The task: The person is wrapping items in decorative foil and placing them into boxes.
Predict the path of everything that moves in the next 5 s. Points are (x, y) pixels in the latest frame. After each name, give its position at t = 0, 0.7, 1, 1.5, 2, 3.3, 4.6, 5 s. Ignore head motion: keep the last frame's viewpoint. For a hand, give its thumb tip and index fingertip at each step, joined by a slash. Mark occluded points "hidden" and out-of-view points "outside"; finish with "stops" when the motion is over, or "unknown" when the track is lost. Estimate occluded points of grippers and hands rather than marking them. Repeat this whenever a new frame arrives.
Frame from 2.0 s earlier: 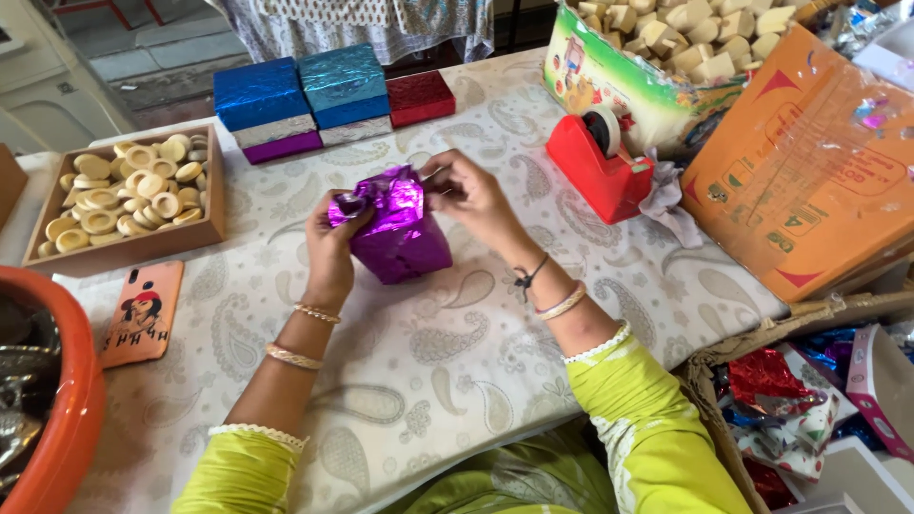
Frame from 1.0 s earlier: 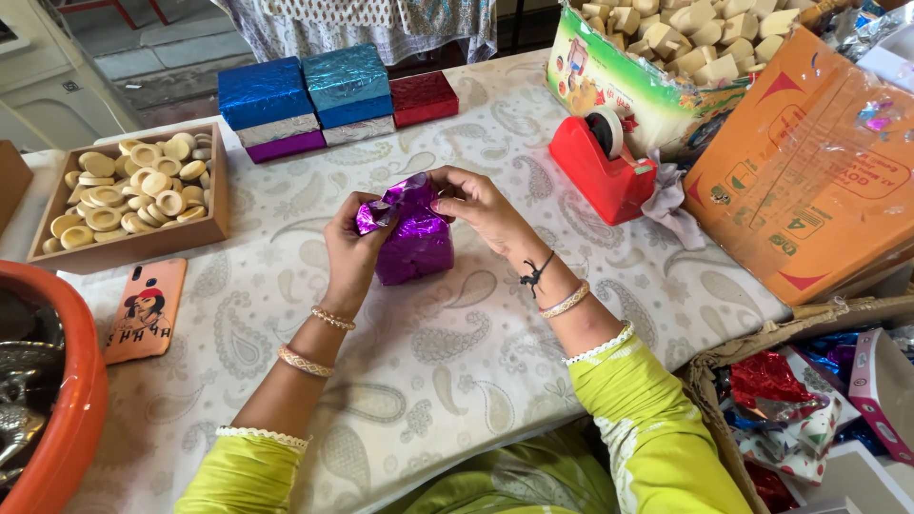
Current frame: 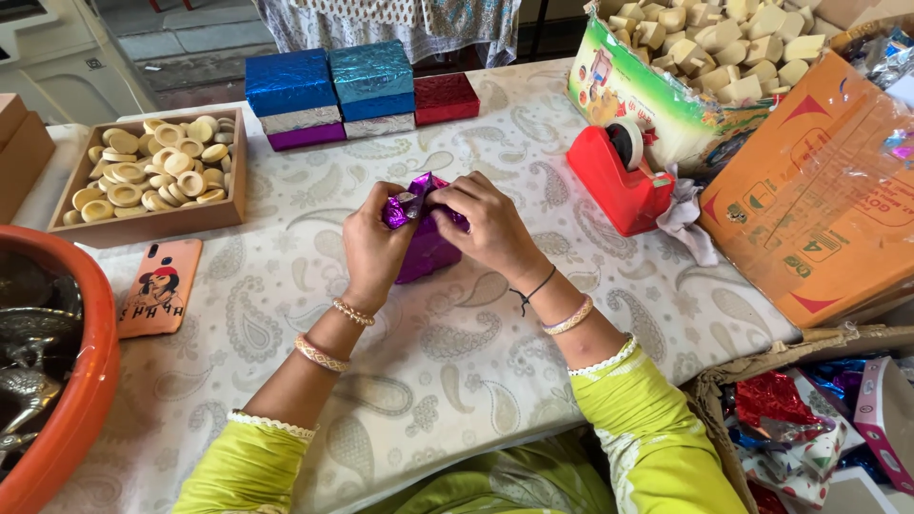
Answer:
left hand: (414, 210)/(403, 193) (405, 212)/(405, 205) (399, 203)/(381, 198) (398, 227)/(373, 223) (404, 236)/(407, 218) (392, 194)/(381, 161) (402, 205)/(406, 196) (409, 231)/(417, 218)
right hand: (441, 212)/(434, 202) (426, 224)/(430, 210) (426, 225)/(425, 207) (428, 223)/(424, 206) (428, 221)/(432, 196) (426, 189)/(415, 154) (431, 198)/(430, 189) (447, 230)/(438, 209)

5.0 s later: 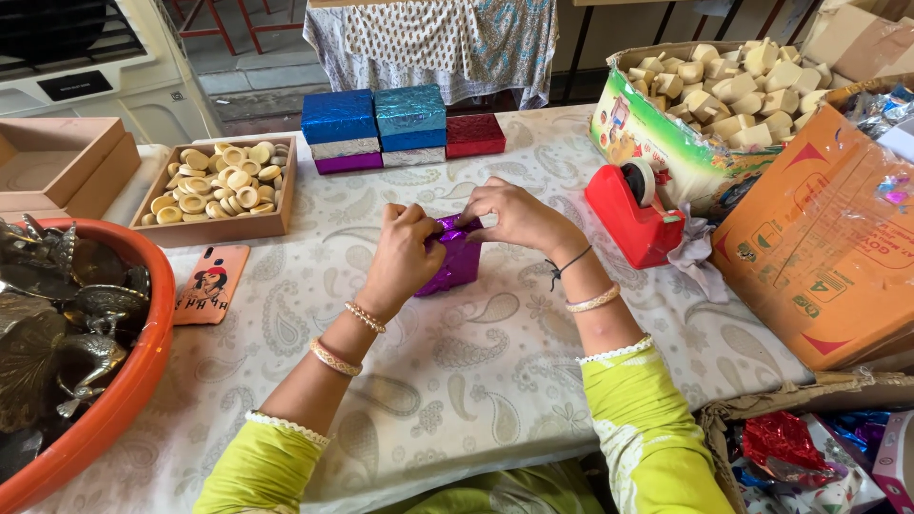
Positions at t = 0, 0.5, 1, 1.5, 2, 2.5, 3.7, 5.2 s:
piece of clear tape: hidden hidden hidden hidden (664, 200) (667, 199) (523, 223) (466, 216)
left hand: (433, 243)/(441, 232) (435, 252)/(444, 216) (437, 261)/(449, 220) (441, 271)/(452, 224) stops
right hand: (468, 245)/(461, 226) (475, 237)/(466, 224) (469, 238)/(465, 224) (652, 177)/(652, 172) (675, 201)/(678, 200) (674, 206)/(674, 206) (518, 226)/(519, 226) (461, 233)/(467, 211)

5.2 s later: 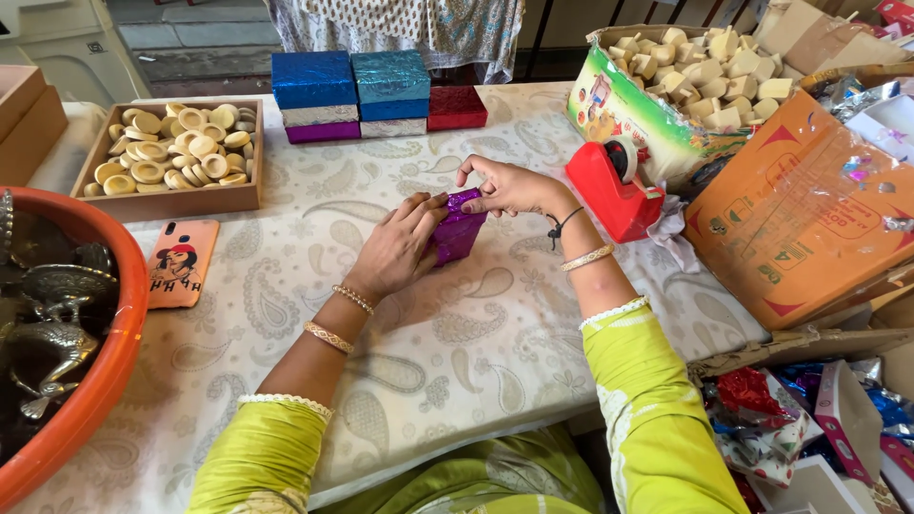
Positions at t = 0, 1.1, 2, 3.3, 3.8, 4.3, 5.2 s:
purple foil-wrapped box: (457, 228) (428, 200) (439, 220) (411, 218) (450, 171) (479, 86) (449, 79)
left hand: (441, 253)/(444, 211) (424, 232)/(437, 201) (396, 210)/(394, 184) (378, 224)/(367, 209) (372, 219)/(360, 211) (380, 213)/(377, 205) (384, 207)/(386, 206)
right hand: (462, 210)/(465, 188) (480, 169)/(460, 185) (480, 186)/(453, 193) (446, 221)/(446, 210) (483, 180)/(489, 171) (502, 98)/(512, 101) (473, 87)/(488, 89)

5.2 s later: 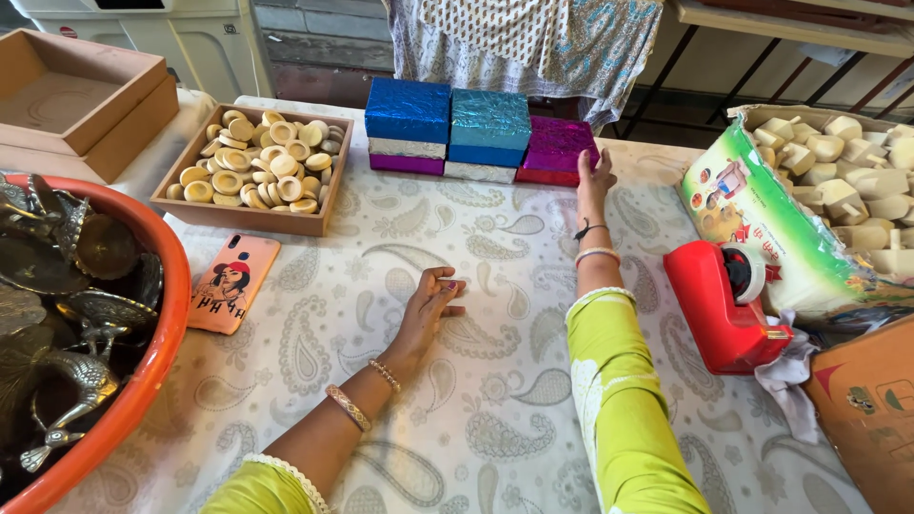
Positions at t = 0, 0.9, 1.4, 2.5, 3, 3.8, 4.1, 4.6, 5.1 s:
wooden spinning top: hidden hidden hidden hidden outside (499, 293) (489, 303) (476, 290) (473, 292)
wooden spinning top: hidden hidden hidden hidden hidden (525, 328) (526, 337) (509, 306) (497, 295)
left hand: (451, 282)/(454, 273) (465, 298)/(464, 284) (471, 343)/(477, 310) (486, 335)/(492, 304) (488, 333)/(493, 302) (493, 335)/(494, 277) (483, 320)/(489, 297) (469, 302)/(474, 294) (452, 284)/(446, 270)
right hand: (583, 150)/(599, 152) (577, 172)/(607, 167) (536, 271)/(554, 238) (853, 223)/(861, 209) (894, 201)/outside (493, 310)/(490, 271) (511, 350)/(494, 288) (495, 325)/(496, 288) (503, 289)/(497, 269)

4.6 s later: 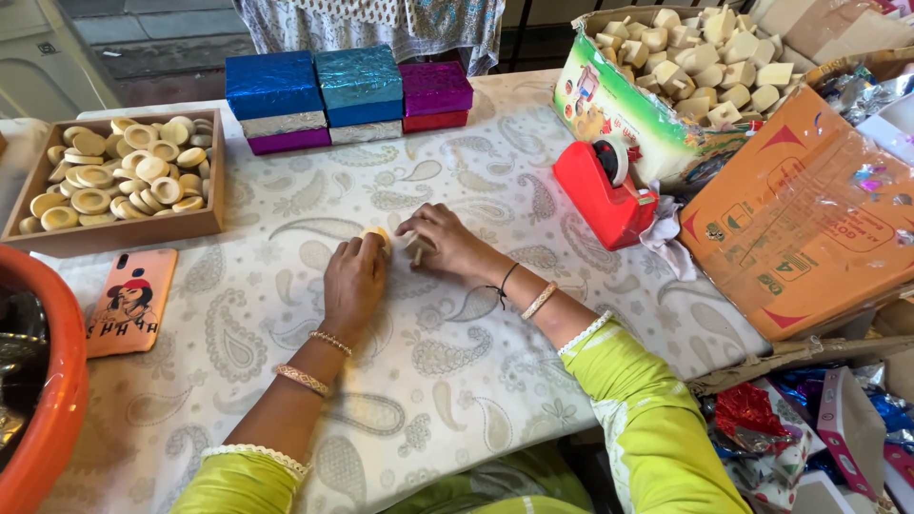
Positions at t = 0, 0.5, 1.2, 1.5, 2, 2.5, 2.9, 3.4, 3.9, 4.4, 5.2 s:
left hand: (376, 253)/(378, 244) (355, 242)/(345, 231) (164, 186)/(131, 165) (144, 171)/(126, 164) (121, 187)/(123, 173) (134, 199)/(117, 201) (117, 196)/(126, 175) (123, 200)/(122, 197) (136, 170)/(121, 174) (332, 239)/(308, 252) (353, 258)/(337, 252)
right hand: (410, 269)/(399, 234) (405, 232)/(396, 217) (400, 237)/(392, 221) (400, 236)/(391, 223) (398, 238)/(389, 223) (398, 237)/(388, 224) (397, 238)/(388, 225) (399, 259)/(389, 223) (405, 267)/(388, 223) stops

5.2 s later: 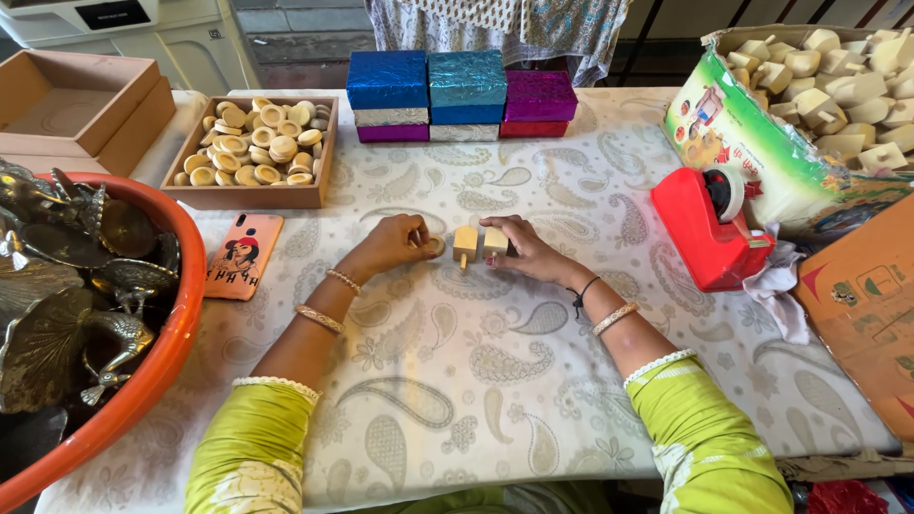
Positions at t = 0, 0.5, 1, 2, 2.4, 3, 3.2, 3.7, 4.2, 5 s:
round wooden discs: (431, 247) (432, 241) (436, 240) (452, 243) stops
small pink and white printed box: hidden hidden hidden hidden outside outside outside outside (852, 425) (559, 300)
left hand: (437, 251)/(423, 242) (444, 257)/(436, 229) (447, 256)/(440, 219) (452, 235)/(444, 206) (446, 231)/(436, 207) (450, 227)/(435, 205) (446, 228)/(433, 206) (446, 228)/(438, 203) (459, 226)/(454, 214) (537, 347)/(558, 330)
right hand: (486, 266)/(481, 224) (487, 267)/(483, 224) (482, 274)/(482, 218) (533, 233)/(535, 210) (541, 248)/(553, 214) (731, 350)/(741, 349) outside outside (801, 437)/(818, 353) outside

